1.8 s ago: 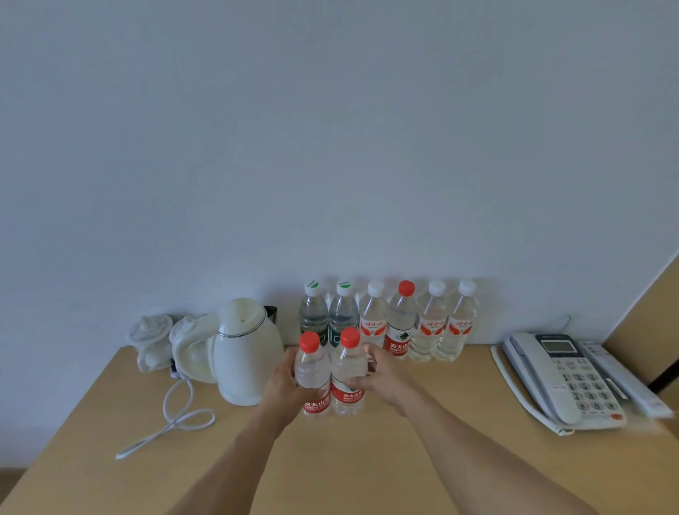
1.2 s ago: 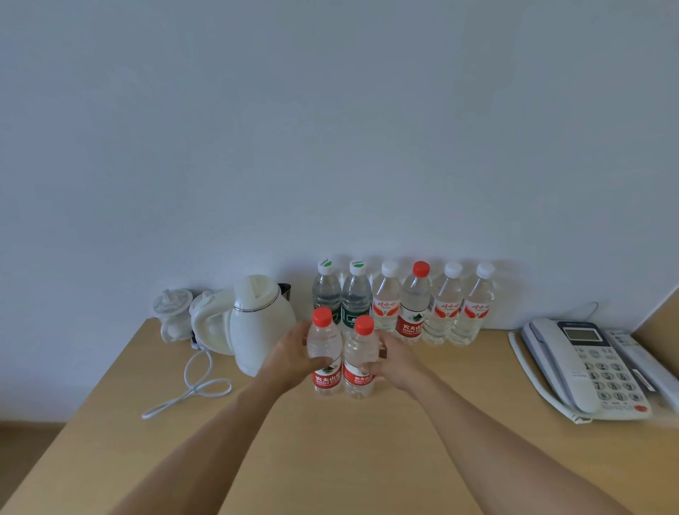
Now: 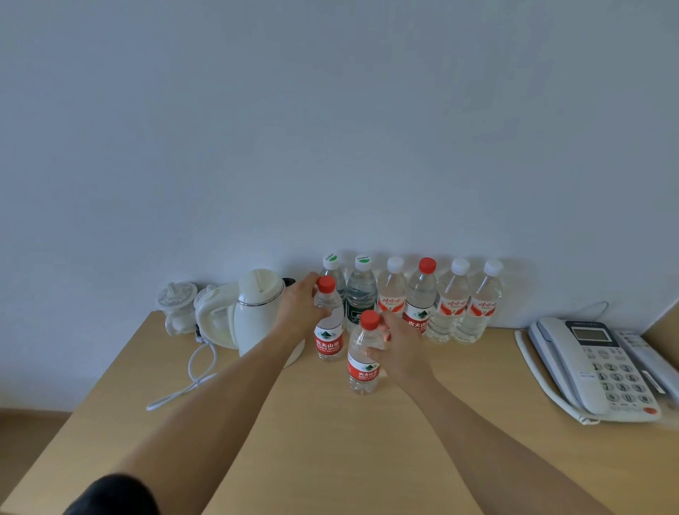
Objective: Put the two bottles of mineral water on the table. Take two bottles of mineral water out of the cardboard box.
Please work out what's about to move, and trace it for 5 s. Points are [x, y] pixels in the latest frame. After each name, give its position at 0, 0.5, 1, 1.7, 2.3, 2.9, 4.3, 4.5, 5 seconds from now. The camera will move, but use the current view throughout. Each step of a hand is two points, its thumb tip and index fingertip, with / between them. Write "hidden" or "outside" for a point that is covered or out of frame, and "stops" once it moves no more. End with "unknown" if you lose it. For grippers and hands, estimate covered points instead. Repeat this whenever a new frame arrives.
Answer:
small red-capped water bottle: [365, 353] [363, 333] [359, 323] [360, 323] [358, 324] [358, 325] hidden hidden hidden
left hand: [330, 313]/[323, 287] [328, 315]/[320, 287] [327, 314]/[319, 289] [329, 314]/[321, 289] [314, 307]/[317, 289] [353, 239]/[351, 225] unknown
right hand: [363, 349]/[372, 326] [364, 328]/[369, 308] [359, 320]/[368, 302] [358, 320]/[370, 307] [363, 319]/[370, 299] [411, 281]/[421, 278] unknown

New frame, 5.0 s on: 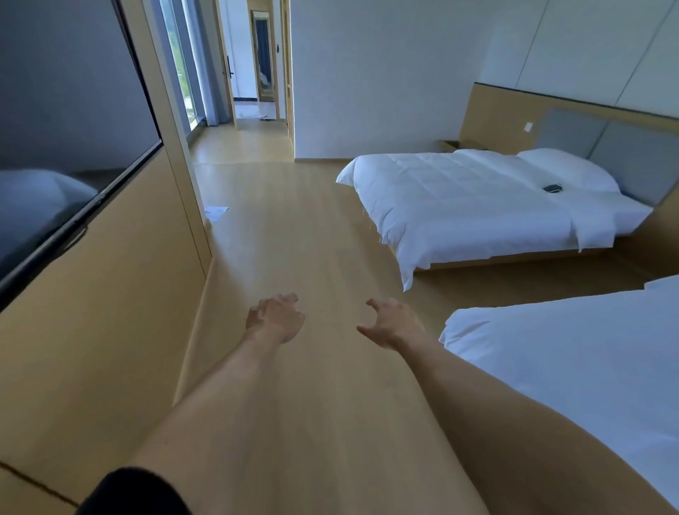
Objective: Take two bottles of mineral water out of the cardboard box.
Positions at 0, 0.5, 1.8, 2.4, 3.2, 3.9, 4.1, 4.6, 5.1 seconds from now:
left hand: [298, 310]/[294, 300] [298, 260]/[295, 251] [305, 161]/[302, 159] [299, 149]/[298, 149] [291, 133]/[291, 134] [294, 123]/[295, 124] [297, 121]/[299, 121] [310, 110]/[312, 111] [326, 104]/[329, 103]
right hand: [358, 324]/[368, 301] [340, 265]/[350, 252] [322, 165]/[328, 164] [313, 153]/[318, 152] [301, 136]/[305, 136] [300, 123]/[304, 124] [304, 122]/[308, 123] [317, 113]/[321, 112] [330, 107]/[335, 105]

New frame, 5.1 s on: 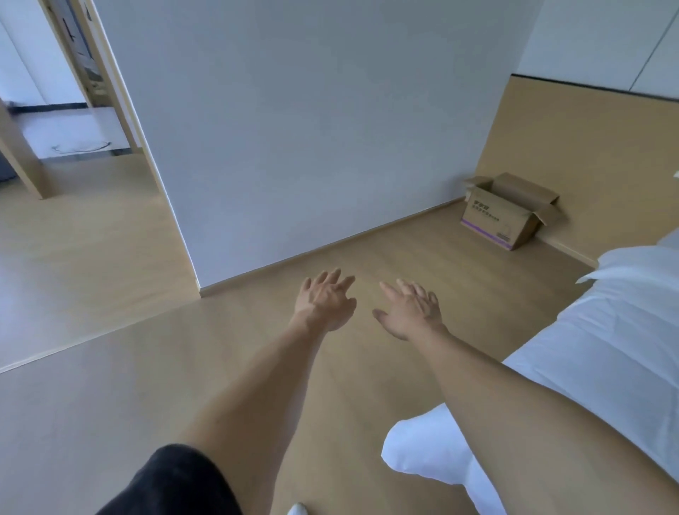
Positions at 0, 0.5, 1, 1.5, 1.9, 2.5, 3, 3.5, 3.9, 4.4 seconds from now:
left hand: [352, 294]/[352, 272] [359, 234]/[363, 222] [395, 186]/[398, 180] [433, 174]/[437, 170] [443, 155]/[448, 152] [463, 147]/[468, 145] [486, 136]/[490, 135] [506, 136]/[511, 136] [514, 139]/[519, 141] [521, 151]/[523, 153]
right hand: [373, 308]/[384, 280] [374, 246]/[386, 230] [409, 200]/[419, 192] [446, 185]/[456, 180] [455, 163]/[465, 161] [473, 153]/[483, 152] [497, 142]/[503, 142] [516, 141]/[523, 143] [526, 143]/[533, 146] [534, 157]/[538, 161]

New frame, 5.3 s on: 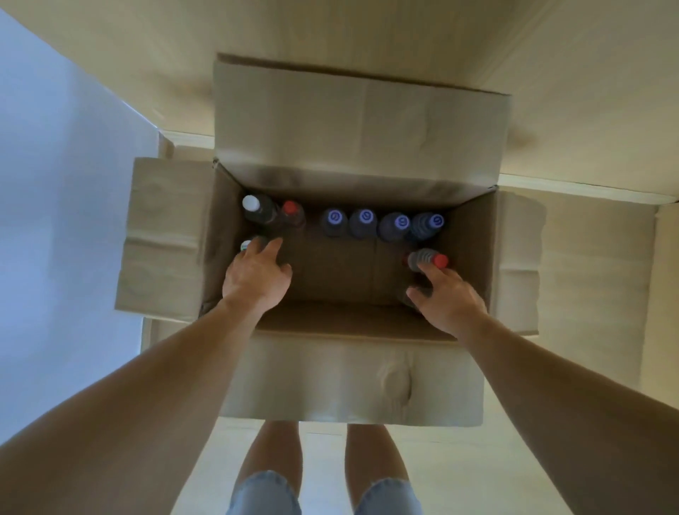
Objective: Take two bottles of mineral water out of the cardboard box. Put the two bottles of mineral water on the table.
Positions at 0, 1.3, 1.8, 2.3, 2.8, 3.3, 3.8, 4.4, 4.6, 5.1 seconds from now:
green-label water bottle with white cap: [253, 247] [272, 247] [317, 257] [320, 263] [319, 263] [318, 239] [330, 143] hidden hidden hidden
tall red-label water bottle with red cap: [426, 260] [414, 260] [372, 262] [366, 262] [368, 264] [382, 253] [438, 185] outside hidden hidden
left hand: [287, 261]/[278, 235] [272, 257]/[268, 242] [311, 268]/[312, 252] [317, 282]/[320, 249] [315, 278]/[315, 246] [329, 252]/[322, 228] [383, 94]/[346, 117] unknown
right hand: [407, 286]/[419, 259] [423, 273]/[425, 254] [384, 268]/[378, 256] [367, 277]/[365, 252] [363, 282]/[372, 250] [380, 263]/[378, 238] [451, 142]/[419, 159] unknown

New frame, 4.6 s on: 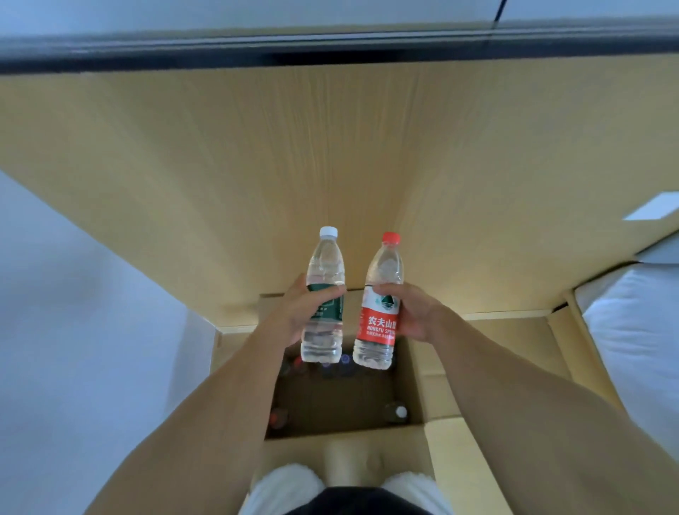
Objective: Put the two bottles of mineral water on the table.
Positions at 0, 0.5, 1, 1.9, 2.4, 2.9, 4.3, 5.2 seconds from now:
green-label water bottle with white cap: [325, 296] [377, 309] [504, 414] outside hidden hidden hidden hidden
tall red-label water bottle with red cap: [380, 303] [429, 327] [560, 475] hidden hidden hidden hidden hidden
left hand: [347, 290]/[333, 281] [390, 306]/[382, 294] [525, 423]/[512, 393] unknown
right hand: [368, 294]/[369, 291] [418, 313]/[422, 308] [555, 454]/[554, 438] unknown

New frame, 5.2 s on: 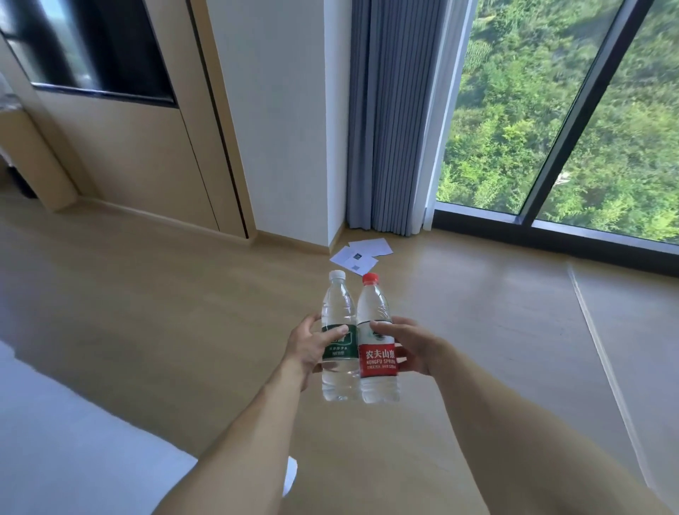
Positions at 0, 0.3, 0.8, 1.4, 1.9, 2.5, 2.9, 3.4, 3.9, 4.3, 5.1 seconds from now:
green-label water bottle with white cap: [338, 337] [304, 291] [255, 237] [161, 221] [88, 197] [42, 177] [22, 170] outside outside outside outside
tall red-label water bottle with red cap: [376, 340] [335, 291] [279, 228] [184, 213] [113, 191] [64, 173] [44, 166] outside outside outside outside
left hand: [347, 329]/[331, 317] [311, 282]/[296, 277] [259, 227]/[244, 234] [164, 211]/[150, 218] [91, 189]/[78, 193] [43, 169]/[30, 175] [23, 162]/[11, 168] outside outside outside outside
right hand: [367, 329]/[371, 330] [326, 283]/[330, 287] [271, 222]/[274, 227] [175, 208]/[178, 213] [103, 186]/[107, 192] [54, 167]/[59, 175] [34, 161]/[39, 168] outside outside outside outside

